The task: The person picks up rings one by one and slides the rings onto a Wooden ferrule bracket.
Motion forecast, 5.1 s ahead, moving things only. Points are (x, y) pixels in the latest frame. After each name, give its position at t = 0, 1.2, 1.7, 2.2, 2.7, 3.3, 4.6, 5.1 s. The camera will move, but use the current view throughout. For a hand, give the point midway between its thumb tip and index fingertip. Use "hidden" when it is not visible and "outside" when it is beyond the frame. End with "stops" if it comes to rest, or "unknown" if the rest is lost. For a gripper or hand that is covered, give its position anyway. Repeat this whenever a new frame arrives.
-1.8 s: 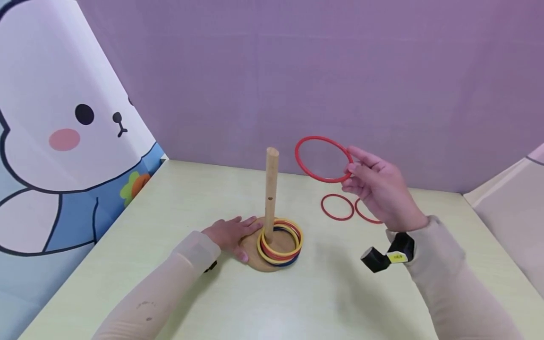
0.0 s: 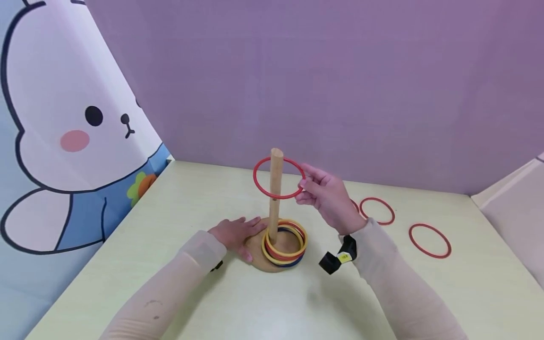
red plastic ring: (280, 178) (278, 229) (282, 239) stops
red plastic ring: (343, 209) (343, 209) (343, 209) (343, 209) (343, 209) (341, 211) (327, 233) (327, 233)
right hand: (299, 174) (293, 223) (293, 232) (296, 233) (316, 219) (336, 222) (330, 227) (324, 221)

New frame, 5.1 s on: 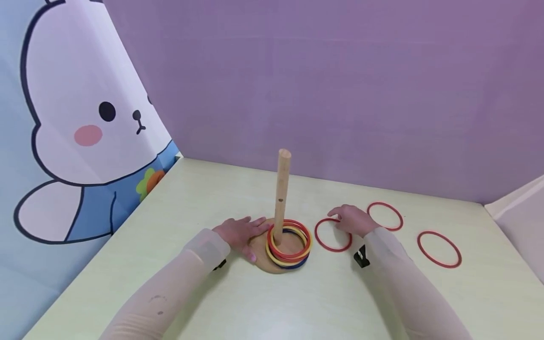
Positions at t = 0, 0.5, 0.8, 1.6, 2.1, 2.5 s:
red plastic ring: (333, 235) (327, 241) (326, 243) (332, 231) (340, 201) (342, 180)
right hand: (331, 223) (331, 229) (330, 233) (341, 219) (353, 196) (357, 177)

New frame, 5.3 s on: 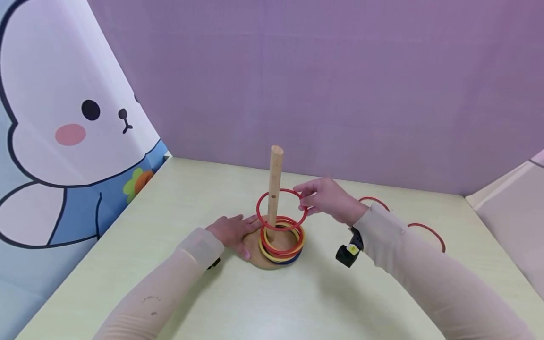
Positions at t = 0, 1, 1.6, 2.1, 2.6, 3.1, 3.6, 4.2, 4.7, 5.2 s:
red plastic ring: (373, 211) (373, 211) (373, 211) (373, 211) (373, 211) (374, 206) (374, 203) (375, 203) (366, 207) (366, 233)

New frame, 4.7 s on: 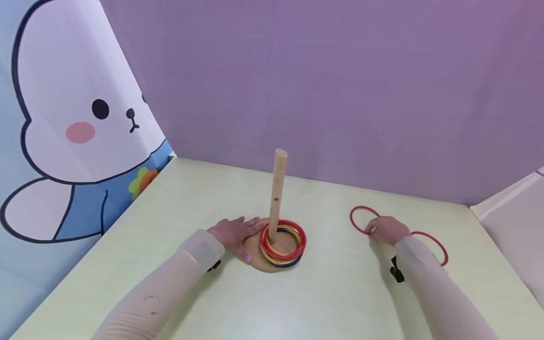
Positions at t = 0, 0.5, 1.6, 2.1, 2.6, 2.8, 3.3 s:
red plastic ring: (366, 220) (365, 247) (362, 253) (362, 254) (359, 253) (357, 247) (349, 226)
right hand: (368, 237) (383, 258) (375, 254) (374, 254) (370, 252) (368, 244) (361, 222)

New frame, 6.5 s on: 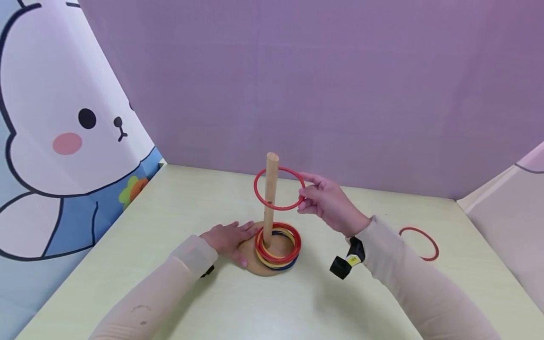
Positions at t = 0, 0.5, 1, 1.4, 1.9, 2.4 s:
red plastic ring: (280, 188) (281, 203) (277, 218) (279, 229) (281, 236) (281, 238)
right hand: (296, 182) (297, 199) (293, 213) (294, 223) (296, 229) (308, 227)

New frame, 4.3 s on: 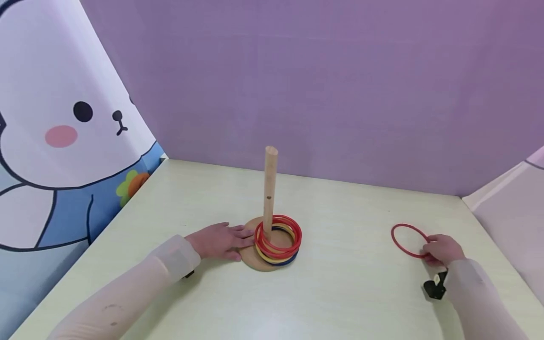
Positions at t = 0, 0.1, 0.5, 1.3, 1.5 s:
red plastic ring: (412, 241) (405, 239) (382, 234) (347, 206) (343, 196)
right hand: (425, 247) (420, 245) (397, 235) (361, 202) (356, 192)

